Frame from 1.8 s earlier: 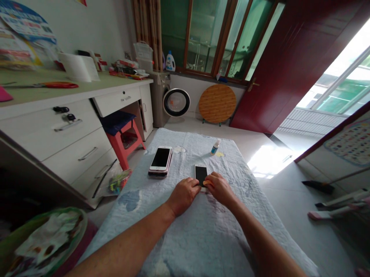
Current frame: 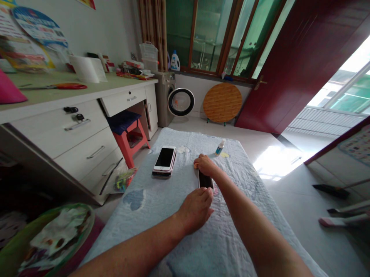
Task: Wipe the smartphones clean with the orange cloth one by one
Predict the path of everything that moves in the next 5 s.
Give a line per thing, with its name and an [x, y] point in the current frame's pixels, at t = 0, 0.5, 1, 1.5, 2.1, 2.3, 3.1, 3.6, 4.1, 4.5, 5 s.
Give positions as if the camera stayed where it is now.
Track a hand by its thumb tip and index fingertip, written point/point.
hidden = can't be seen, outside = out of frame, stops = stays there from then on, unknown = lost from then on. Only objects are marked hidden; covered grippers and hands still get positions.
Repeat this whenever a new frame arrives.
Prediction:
white smartphone: [205, 179] [205, 179] [205, 179] [205, 178] [205, 178] [203, 179] [205, 178] [204, 175] [198, 175] [201, 181] [201, 183]
orange cloth: [196, 165] [208, 163] [212, 175] [209, 185] [201, 164] [200, 175] [214, 181] [214, 179] [209, 182] [207, 183] [206, 183]
left hand: [212, 210]/[215, 195] [213, 210]/[216, 196] [213, 208]/[216, 197] [211, 208]/[217, 197] [209, 205]/[212, 200] [208, 204]/[214, 198] [204, 190]/[203, 181] [213, 197]/[204, 178] [198, 188]/[194, 169] [202, 197]/[199, 176] [204, 201]/[197, 182]
right hand: [197, 165]/[195, 168] [209, 163]/[207, 166] [212, 174]/[212, 177] [210, 183]/[208, 186] [203, 165]/[201, 167] [202, 174]/[198, 177] [212, 182]/[210, 184] [212, 179]/[209, 177] [205, 183]/[202, 181] [205, 183]/[202, 183] [205, 184]/[202, 185]

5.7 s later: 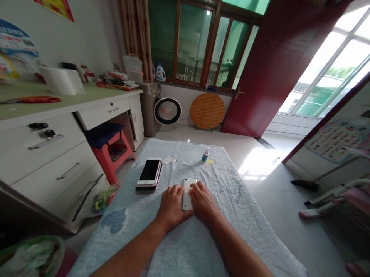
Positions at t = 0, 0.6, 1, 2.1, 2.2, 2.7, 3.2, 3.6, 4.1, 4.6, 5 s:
orange cloth: hidden hidden [191, 201] [186, 205] [187, 204] [190, 207] [200, 208] [196, 207] [196, 178] [200, 204] [196, 180]
right hand: [191, 192]/[189, 193] [191, 194]/[190, 197] [192, 204]/[188, 204] [184, 203]/[179, 206] [187, 205]/[181, 208] [191, 207]/[186, 210] [203, 211]/[197, 215] [198, 209]/[193, 210] [196, 180]/[193, 179] [199, 205]/[196, 204] [197, 182]/[193, 182]

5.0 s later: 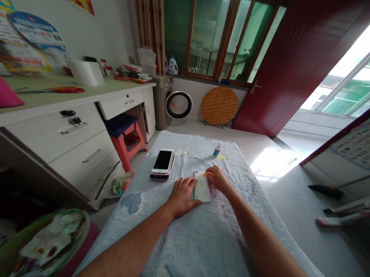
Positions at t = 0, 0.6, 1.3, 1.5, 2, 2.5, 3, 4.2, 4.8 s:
orange cloth: [208, 174] [195, 169] [203, 176] [201, 190] [208, 172] [210, 193] [206, 185] [207, 170] [210, 196]
right hand: [208, 176]/[205, 176] [197, 169]/[194, 171] [202, 175]/[200, 177] [200, 190]/[197, 192] [207, 173]/[205, 173] [209, 193]/[208, 195] [206, 185]/[204, 187] [209, 170]/[207, 172] [209, 197]/[207, 199]

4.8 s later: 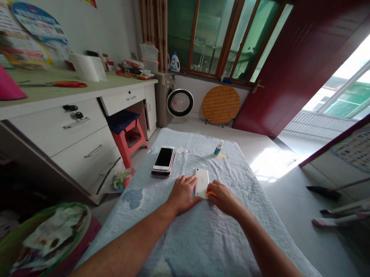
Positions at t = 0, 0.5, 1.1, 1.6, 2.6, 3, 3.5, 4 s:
orange cloth: [210, 194] [204, 171] [196, 174] [195, 172] [194, 170] [195, 173] [205, 166] [205, 169]
left hand: [203, 200]/[200, 181] [202, 201]/[200, 180] [201, 199]/[193, 170] [197, 196]/[191, 168] [202, 199]/[200, 185] stops
right hand: [209, 194]/[207, 197] [203, 171]/[201, 172] [196, 173]/[194, 176] [196, 195]/[194, 199] [195, 170]/[194, 172] [195, 173]/[194, 175] [205, 168]/[204, 171] [205, 168]/[203, 170]

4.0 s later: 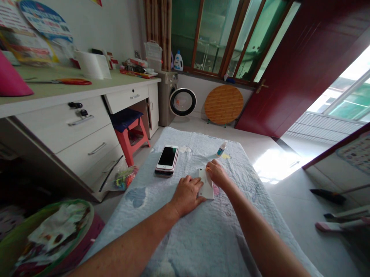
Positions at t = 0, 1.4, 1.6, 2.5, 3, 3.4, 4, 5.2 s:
orange cloth: [208, 169] [201, 167] [199, 166] [215, 191] [208, 177] [204, 176] [204, 198] [215, 190]
left hand: [207, 200]/[205, 186] [207, 200]/[203, 194] [207, 200]/[203, 193] [208, 200]/[204, 194] [206, 198]/[204, 193] [208, 198]/[202, 172] [200, 188]/[206, 184] [204, 200]/[206, 186]
right hand: [208, 168]/[207, 170] [200, 167]/[199, 169] [201, 166]/[198, 168] [214, 191]/[214, 193] [207, 178]/[206, 178] [202, 175]/[200, 178] [202, 199]/[199, 199] [216, 190]/[212, 191]

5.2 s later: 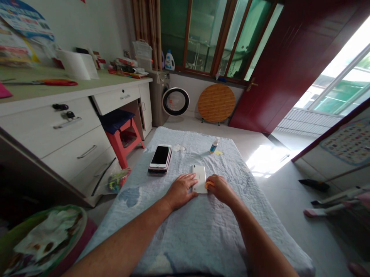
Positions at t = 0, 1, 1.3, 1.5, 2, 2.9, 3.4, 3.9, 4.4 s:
orange cloth: [208, 185] [195, 162] [205, 166] [204, 176] [202, 174] [198, 182] [215, 172] [220, 172] [221, 174]
left hand: [198, 195]/[200, 182] [198, 193]/[199, 182] [198, 194]/[199, 181] [198, 194]/[200, 181] [198, 192]/[198, 192] [197, 191]/[198, 193] [199, 193]/[197, 193] [196, 189]/[197, 179] [197, 188]/[195, 178]
right hand: [209, 185]/[205, 186] [196, 163]/[194, 165] [205, 166]/[204, 167] [205, 177]/[203, 178] [202, 176]/[200, 177] [195, 182]/[193, 186] [214, 172]/[211, 172] [221, 173]/[217, 171] [219, 176]/[219, 174]

